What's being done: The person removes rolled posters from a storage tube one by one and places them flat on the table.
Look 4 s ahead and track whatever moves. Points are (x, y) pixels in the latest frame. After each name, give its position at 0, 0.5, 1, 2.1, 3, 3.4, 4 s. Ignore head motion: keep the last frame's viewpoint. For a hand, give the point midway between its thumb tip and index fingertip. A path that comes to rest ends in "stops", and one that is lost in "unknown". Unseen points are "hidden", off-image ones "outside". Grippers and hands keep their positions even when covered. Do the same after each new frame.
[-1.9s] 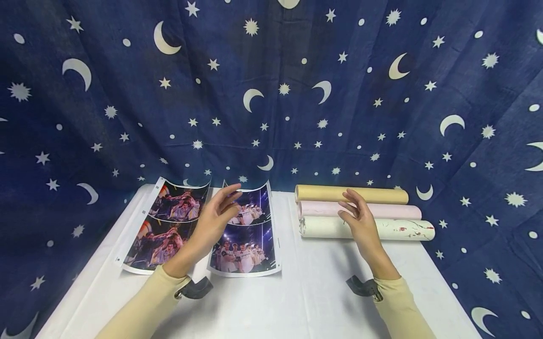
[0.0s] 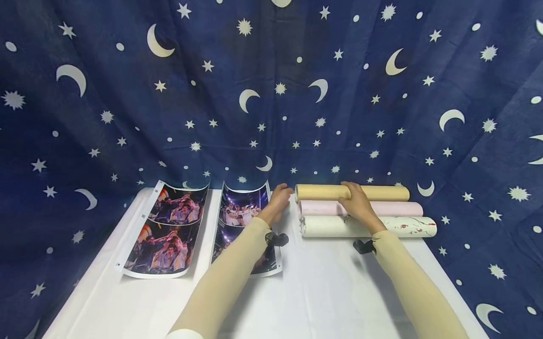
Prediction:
yellow storage tube: (353, 193) (352, 193) (351, 192) (358, 184) (366, 185) (364, 182) (359, 188)
left hand: (291, 188) (299, 188) (304, 189) (318, 169) (323, 171) (308, 171) (293, 183)
right hand: (343, 189) (337, 193) (336, 196) (349, 182) (354, 184) (351, 181) (342, 188)

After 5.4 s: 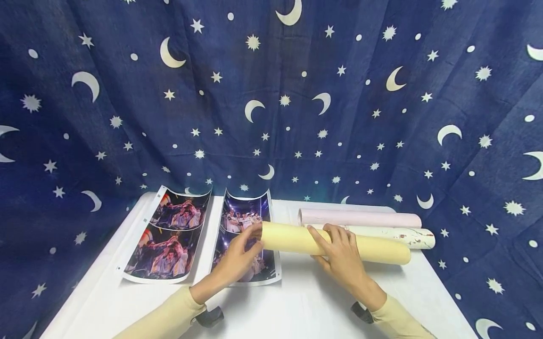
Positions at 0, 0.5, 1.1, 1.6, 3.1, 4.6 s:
yellow storage tube: (335, 245) (328, 257) (328, 258) (327, 260) (325, 262) (322, 256)
left hand: (265, 234) (259, 246) (260, 247) (259, 251) (255, 249) (253, 246)
right hand: (311, 244) (305, 255) (304, 256) (301, 258) (299, 260) (299, 256)

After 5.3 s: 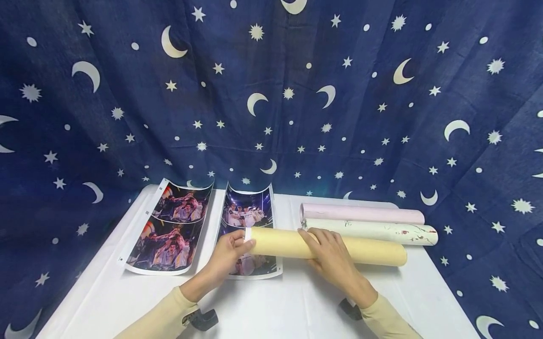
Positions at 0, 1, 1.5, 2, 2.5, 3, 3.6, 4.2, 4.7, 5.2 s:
yellow storage tube: (328, 248) (342, 250) (351, 245) (358, 245) (366, 249) (371, 248) (376, 251) (380, 258) (382, 256) (380, 250)
World Champions poster: (249, 235) (251, 239) (251, 233) (249, 230) (248, 228) (241, 226) (222, 216) (223, 210) (226, 211) (228, 212)
left hand: (256, 241) (246, 238) (235, 232) (227, 225) (211, 217) (191, 212) (164, 210) (164, 205) (168, 205) (171, 207)
right hand: (305, 247) (317, 249) (326, 245) (332, 244) (340, 246) (346, 245) (354, 247) (356, 254) (356, 255) (357, 250)

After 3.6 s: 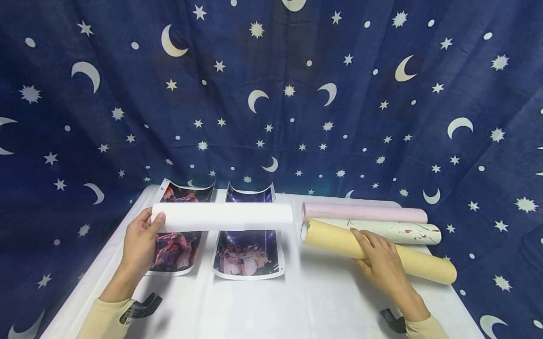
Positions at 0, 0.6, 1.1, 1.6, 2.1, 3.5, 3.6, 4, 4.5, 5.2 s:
yellow storage tube: (378, 251) (382, 258) (384, 256) (383, 250) (378, 240) (370, 227) stops
World Champions poster: (223, 217) (224, 211) (227, 211) (230, 213) (230, 216) (245, 221) (249, 222) (268, 221) (286, 219) (281, 226)
white floral storage tube: (372, 229) (372, 229) (372, 229) (372, 229) (368, 219) (364, 208) stops
pink storage tube: (365, 213) (365, 213) (365, 213) (365, 213) (362, 204) (357, 195) stops
left hand: (165, 211) (165, 206) (169, 206) (172, 208) (170, 209) (186, 211) (192, 210) (216, 209) (232, 208) (234, 207)
right hand: (356, 247) (358, 253) (358, 254) (359, 249) (355, 238) (339, 214) (337, 212) (316, 226) (308, 231) (320, 228)

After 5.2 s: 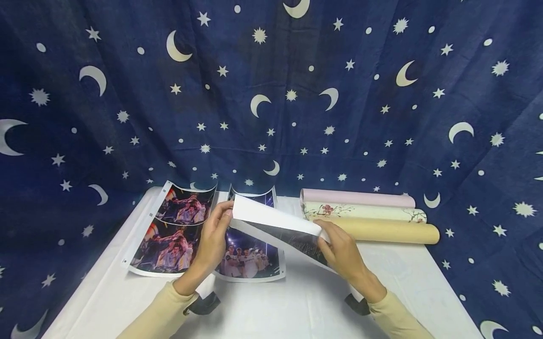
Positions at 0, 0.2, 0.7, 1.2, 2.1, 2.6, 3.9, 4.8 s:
World Champions poster: (282, 229) (282, 232) (288, 232) (268, 222) (271, 219) (276, 225) (278, 233) (263, 207)
left hand: (235, 209) (234, 209) (230, 203) (257, 232) (239, 218) (244, 223) (241, 230) (227, 216)
right hand: (321, 231) (318, 231) (319, 228) (301, 222) (305, 233) (317, 224) (316, 233) (334, 222)

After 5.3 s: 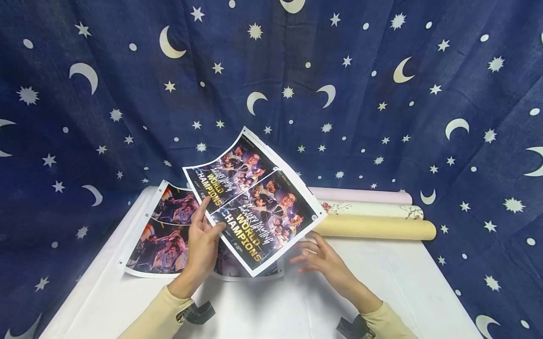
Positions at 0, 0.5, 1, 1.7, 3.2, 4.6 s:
World Champions poster: (252, 191) (247, 184) (262, 187) (293, 194) (315, 243) (351, 254)
left hand: (216, 211) (216, 209) (230, 218) (213, 213) (260, 238) (309, 260)
right hand: (305, 245) (302, 235) (318, 226) (355, 225) (373, 245) (407, 257)

